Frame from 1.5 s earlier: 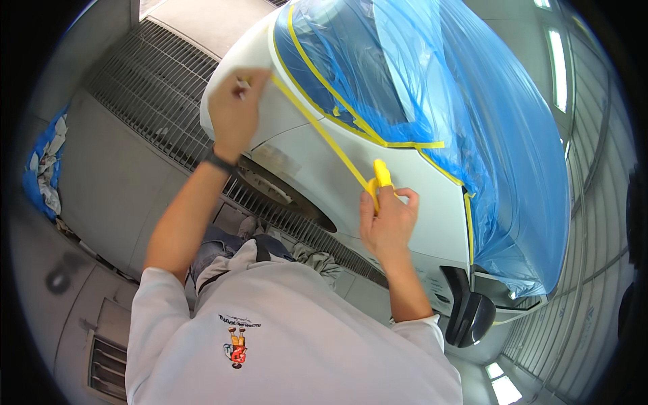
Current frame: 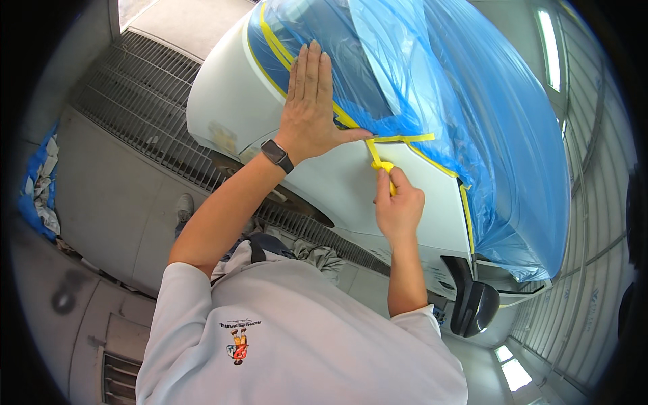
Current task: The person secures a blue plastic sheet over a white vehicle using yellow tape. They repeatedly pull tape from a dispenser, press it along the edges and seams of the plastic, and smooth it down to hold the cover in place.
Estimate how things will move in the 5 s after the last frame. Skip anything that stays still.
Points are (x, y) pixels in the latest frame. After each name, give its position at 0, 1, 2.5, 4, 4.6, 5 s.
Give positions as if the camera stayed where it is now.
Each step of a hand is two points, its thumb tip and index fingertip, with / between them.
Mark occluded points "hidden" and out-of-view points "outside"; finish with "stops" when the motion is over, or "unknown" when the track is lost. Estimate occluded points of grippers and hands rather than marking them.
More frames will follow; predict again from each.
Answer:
yellow masking tape roll: (390, 183) (344, 199) (379, 169) (304, 250) (337, 235) (335, 197)
right hand: (374, 174)/(376, 186) (333, 195)/(338, 190) (366, 156)/(364, 162) (290, 250)/(298, 258) (319, 227)/(335, 224) (327, 197)/(330, 201)

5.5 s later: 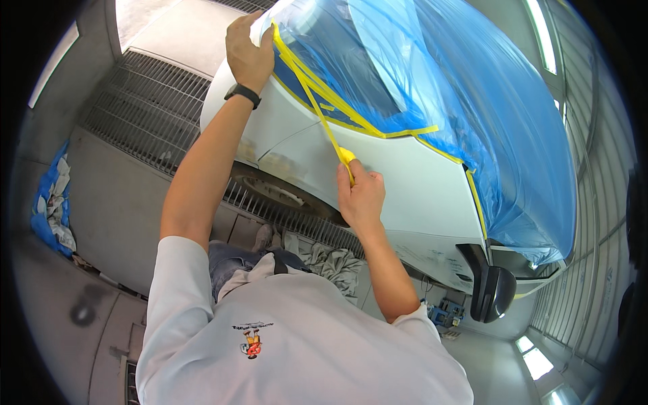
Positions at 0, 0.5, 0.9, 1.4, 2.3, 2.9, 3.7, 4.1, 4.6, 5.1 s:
yellow masking tape roll: (349, 173) (388, 171) (394, 167) (389, 171) (342, 239) (331, 183) (322, 163) (333, 158) (336, 163) (338, 163)
left hand: (275, 28)/(267, 16) (330, 100)/(299, 63) (358, 123)/(317, 74) (364, 131)/(337, 67) (325, 212)/(326, 206) (390, 119)/(402, 122) (402, 114)/(411, 119) (407, 103)/(416, 114) (411, 109)/(417, 117) (413, 110)/(419, 116)
right hand: (339, 166)/(344, 171) (377, 161)/(378, 165) (384, 159)/(385, 166) (373, 164)/(376, 172) (328, 242)/(333, 240) (319, 177)/(323, 179) (316, 151)/(317, 152) (326, 146)/(332, 145) (331, 151)/(328, 151) (333, 150)/(336, 148)

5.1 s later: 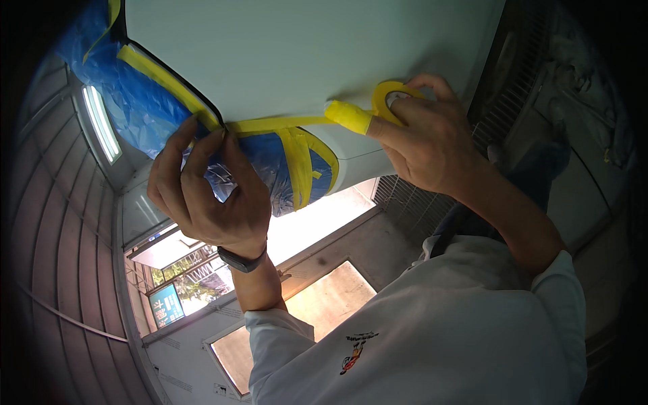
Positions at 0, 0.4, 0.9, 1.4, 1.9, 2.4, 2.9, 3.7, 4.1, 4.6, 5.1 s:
yellow masking tape roll: (396, 102) (393, 107) (390, 110) (390, 111) (396, 102) (394, 136) (392, 135) (390, 150) (400, 161) (398, 164) (379, 172)
left hand: (221, 135)/(214, 135) (227, 135)/(164, 134) (235, 137)/(140, 111) (211, 160)/(176, 141) (250, 166)/(223, 126) (248, 168)/(219, 119) (256, 169)/(225, 115) (269, 167)/(245, 112) (266, 168)/(248, 116) (276, 158)/(256, 95) (264, 135)/(255, 80)
right hand: (374, 129)/(369, 127) (372, 133)/(368, 131) (370, 137)/(360, 132) (365, 141)/(361, 137) (371, 127)/(370, 122) (392, 116)/(382, 98) (401, 112)/(383, 98) (390, 130)/(383, 106) (398, 138)/(388, 128) (400, 144)/(389, 134) (380, 153)/(371, 147)

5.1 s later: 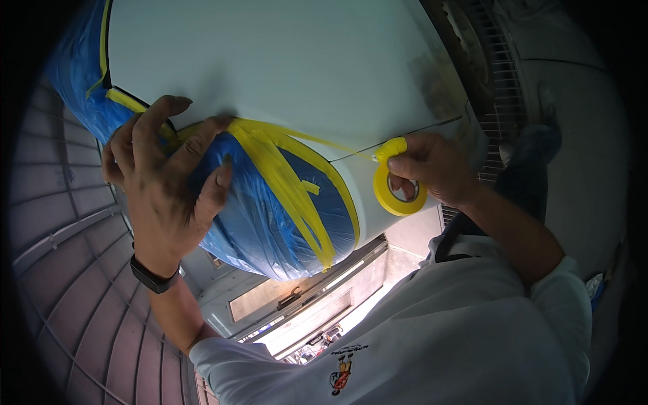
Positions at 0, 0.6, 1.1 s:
yellow masking tape roll: (400, 187) (398, 201) (395, 205)
left hand: (232, 165)/(214, 123) (233, 168)/(222, 120) (265, 177)/(247, 123)
right hand: (388, 165)/(378, 166) (388, 181)/(378, 182) (383, 185)/(373, 184)

